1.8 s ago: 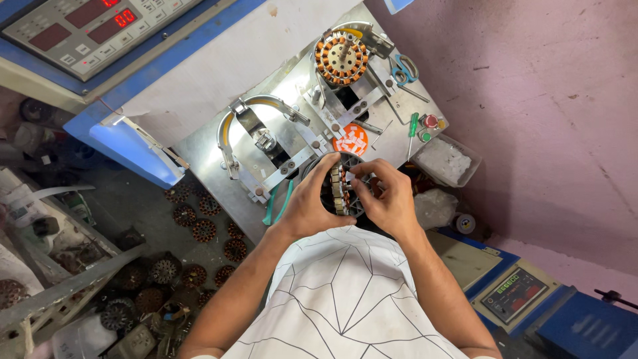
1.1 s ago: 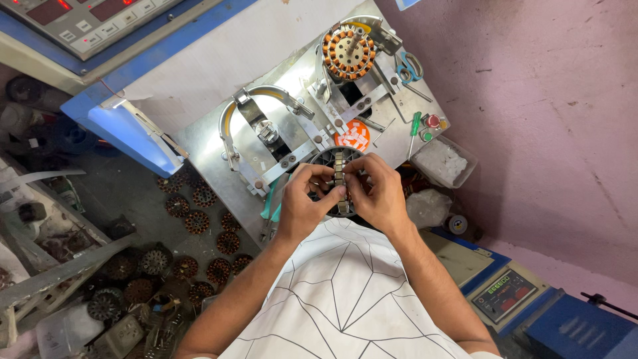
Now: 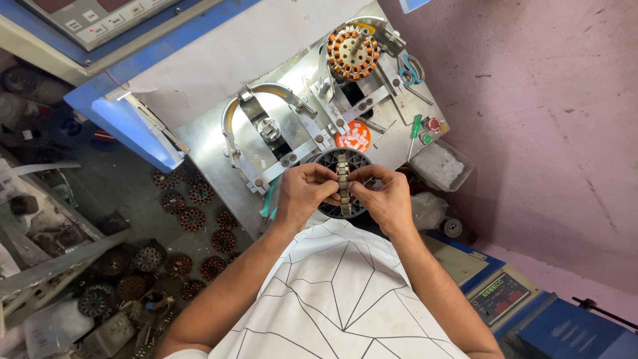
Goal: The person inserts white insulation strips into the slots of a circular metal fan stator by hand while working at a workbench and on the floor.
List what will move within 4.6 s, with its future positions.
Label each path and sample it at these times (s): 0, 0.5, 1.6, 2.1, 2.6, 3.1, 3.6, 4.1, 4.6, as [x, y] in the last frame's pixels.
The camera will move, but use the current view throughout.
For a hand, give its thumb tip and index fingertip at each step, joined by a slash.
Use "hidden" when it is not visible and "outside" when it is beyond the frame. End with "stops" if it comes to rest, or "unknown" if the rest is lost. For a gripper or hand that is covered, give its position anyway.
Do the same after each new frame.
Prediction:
copper-wound fan stator with shaft: [344, 185] [342, 169] [342, 169] [342, 169] [344, 180] [342, 185] [340, 185] [340, 186] [345, 167]
white insulation strip: hidden hidden [363, 201] [367, 198] [358, 172] [350, 175] [343, 177] hidden hidden
left hand: [336, 183]/[338, 178] [366, 210]/[363, 200] [358, 197]/[358, 193] [363, 205]/[361, 201] [359, 214]/[339, 144] [356, 210]/[344, 153] [331, 182]/[334, 177] [332, 182]/[335, 175] [373, 223]/[375, 219]
right hand: [352, 185]/[351, 178] [392, 176]/[356, 172] [368, 208]/[371, 202] [369, 205]/[374, 200] [362, 180]/[364, 168] [353, 182]/[350, 172] [350, 180]/[351, 176] [348, 185]/[348, 178] [394, 173]/[351, 175]

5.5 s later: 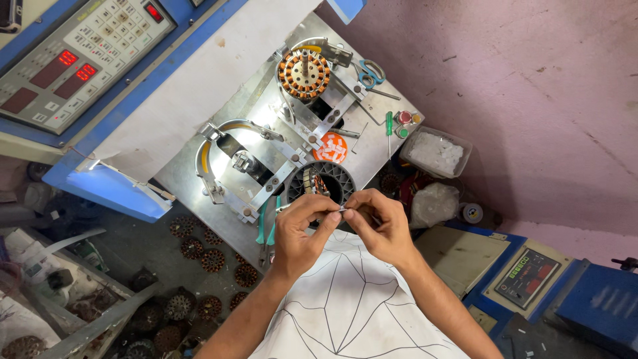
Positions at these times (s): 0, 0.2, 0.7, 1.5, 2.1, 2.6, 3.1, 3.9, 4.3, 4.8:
copper-wound fan stator with shaft: [313, 184] [313, 184] [320, 198] [317, 199] [319, 199] [321, 201] [316, 189] stops
white insulation strip: [342, 208] [337, 216] [334, 188] hidden hidden hidden hidden hidden hidden hidden
left hand: [336, 215]/[336, 208] [331, 220]/[331, 217] [334, 216]/[317, 180] [334, 221]/[310, 175] [313, 198]/[316, 194] [316, 203]/[316, 194] [358, 229]/[358, 221] [342, 224]/[339, 215] [327, 218]/[331, 213] [338, 220]/[335, 213]
right hand: [348, 211]/[351, 208] [344, 220]/[346, 216] [339, 194]/[339, 184] [330, 193]/[329, 185] [330, 195]/[330, 190] [332, 198]/[330, 189] [376, 178]/[336, 185] [350, 222]/[354, 215] [344, 230]/[347, 212] [350, 219]/[353, 214]

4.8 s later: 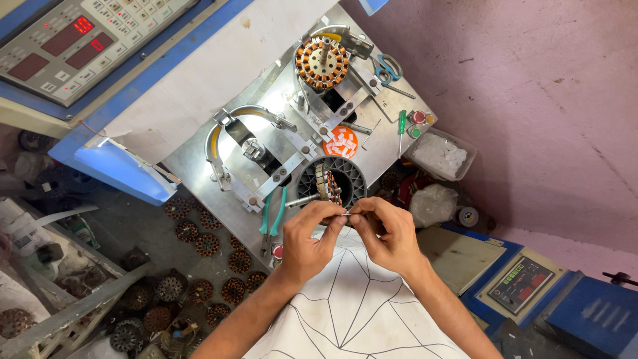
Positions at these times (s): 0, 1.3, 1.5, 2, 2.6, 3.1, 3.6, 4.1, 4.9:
white insulation strip: [346, 213] hidden hidden [326, 191] hidden hidden hidden hidden hidden
white insulation strip: hidden hidden hidden hidden hidden [345, 213] [344, 206] [338, 204] [328, 179]
left hand: [343, 216]/[340, 209] [341, 224]/[321, 168] [322, 203]/[312, 175] [313, 197]/[317, 191] [330, 211]/[332, 192] [342, 210]/[338, 200] [342, 208]/[337, 204] [334, 208]/[331, 205] [350, 219]/[320, 163]
right hand: [355, 216]/[358, 211] [334, 189]/[334, 181] [333, 191]/[335, 183] [334, 193]/[334, 188] [364, 179]/[343, 181] [355, 215]/[353, 203] [353, 206]/[352, 205] [343, 204]/[347, 203] [334, 182]/[334, 175]

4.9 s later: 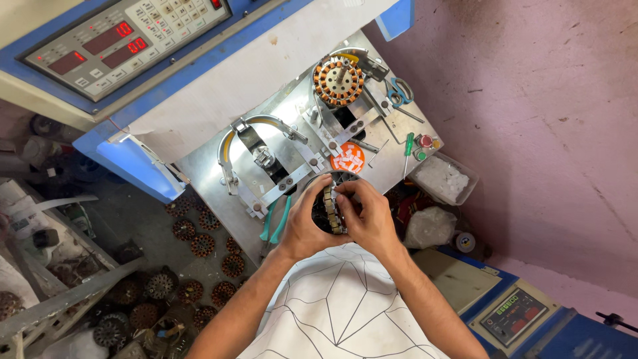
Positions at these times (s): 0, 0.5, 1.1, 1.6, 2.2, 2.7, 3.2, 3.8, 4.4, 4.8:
left hand: [352, 235]/[328, 177] [351, 235]/[331, 185] [349, 238]/[327, 188] [351, 244]/[324, 178] [350, 239]/[340, 192] [327, 220]/[338, 193] [326, 222]/[338, 192] [356, 233]/[353, 228] [354, 228]/[355, 222] [354, 242]/[355, 234]
right hand: [340, 197]/[341, 190] [341, 203]/[338, 197] [341, 206]/[341, 202] [337, 204]/[338, 199] [347, 217]/[348, 212] [348, 218]/[348, 211] [349, 218]/[349, 212] [360, 242]/[362, 203] [368, 231]/[371, 225] [364, 240]/[368, 236]

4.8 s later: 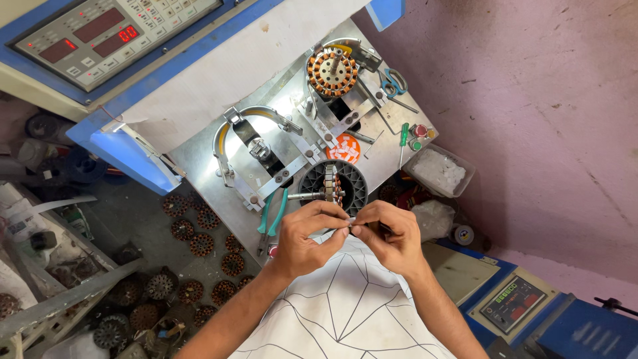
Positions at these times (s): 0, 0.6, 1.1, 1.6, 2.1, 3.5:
copper-wound fan stator with shaft: [332, 188] [333, 201] [333, 200] [332, 200] [332, 202] [329, 189]
white insulation strip: [351, 221] [338, 190] [335, 193] [332, 195] hidden hidden
left hand: [343, 229]/[344, 221] [347, 232]/[328, 163] [333, 208]/[327, 174] [323, 195]/[327, 193] [324, 197]/[324, 191] [332, 220]/[332, 216]
right hand: [354, 227]/[358, 223] [342, 196]/[343, 186] [341, 191]/[342, 187] [341, 198]/[340, 195] [340, 198]/[340, 192] [340, 220]/[343, 211]

